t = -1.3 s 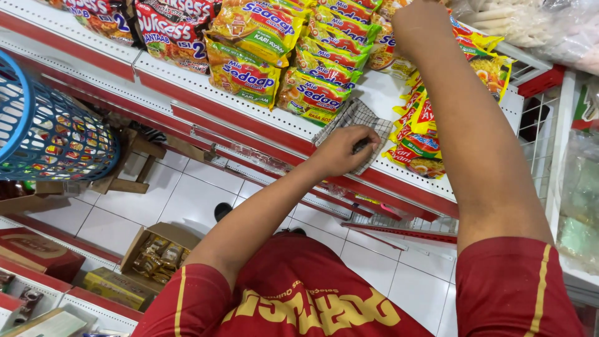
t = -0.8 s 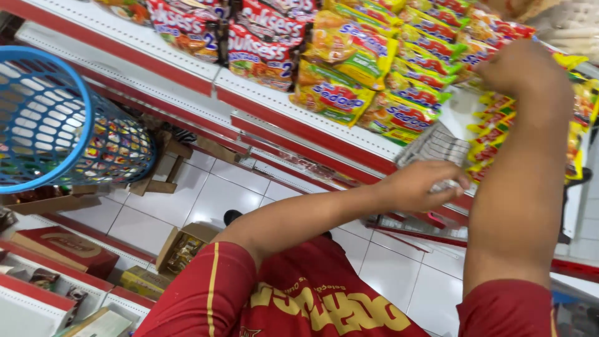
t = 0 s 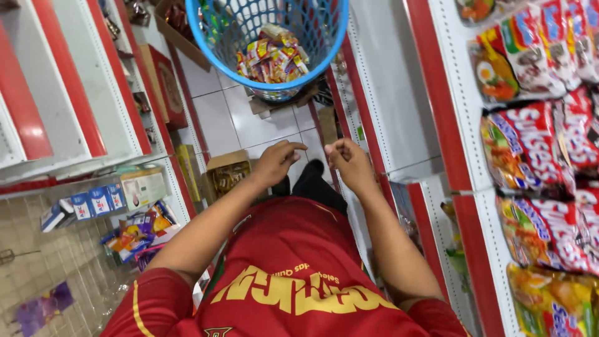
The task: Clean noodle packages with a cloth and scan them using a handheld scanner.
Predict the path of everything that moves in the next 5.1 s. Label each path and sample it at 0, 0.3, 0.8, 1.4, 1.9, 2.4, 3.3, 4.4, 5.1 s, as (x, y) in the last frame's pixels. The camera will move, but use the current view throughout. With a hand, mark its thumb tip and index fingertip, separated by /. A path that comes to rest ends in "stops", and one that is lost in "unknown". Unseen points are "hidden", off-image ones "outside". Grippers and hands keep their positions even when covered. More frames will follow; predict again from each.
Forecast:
yellow, white and red Mie Sedaap noodle packet: hidden hidden hidden (273, 96) (277, 104) (287, 119) (378, 239) (434, 330) (415, 336)
left hand: (299, 159)/(306, 149) (279, 140)/(282, 130) (263, 145)/(258, 141) (263, 148)/(256, 147) (275, 137)/(269, 132) (289, 134)/(277, 108) (363, 215)/(362, 214) (439, 324)/(438, 317) (436, 321)/(436, 322)
right hand: (327, 149)/(329, 154) (298, 88)/(302, 93) (284, 115)/(287, 115) (276, 105)/(280, 107) (288, 93)/(291, 92) (300, 131)/(302, 120) (385, 254)/(381, 246) outside outside

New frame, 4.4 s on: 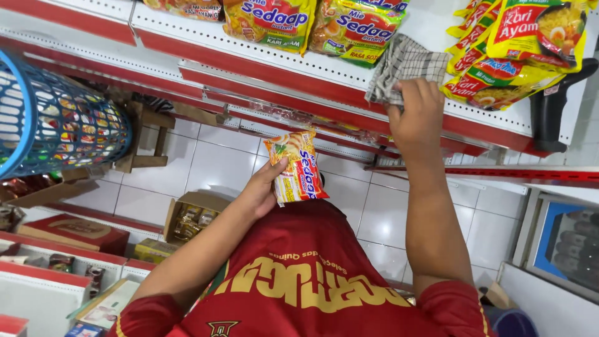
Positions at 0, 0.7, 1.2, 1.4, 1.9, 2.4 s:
gray checkered cloth: (406, 70) (285, 152) (351, 200) (336, 153) (318, 189) (418, 80)
yellow, white and red Mie Sedaap noodle packet: (296, 168) (289, 189) (284, 162) (292, 160) (297, 143) (326, 161)
left hand: (283, 161)/(294, 154) (284, 160)/(300, 159) (274, 141)/(292, 141) (283, 140)/(316, 151) (283, 120)/(320, 139) (272, 135)/(328, 145)
right hand: (387, 105)/(395, 91) (301, 169)/(301, 138) (359, 212)/(370, 198) (330, 168)/(339, 151) (328, 196)/(326, 180) (369, 122)/(400, 90)

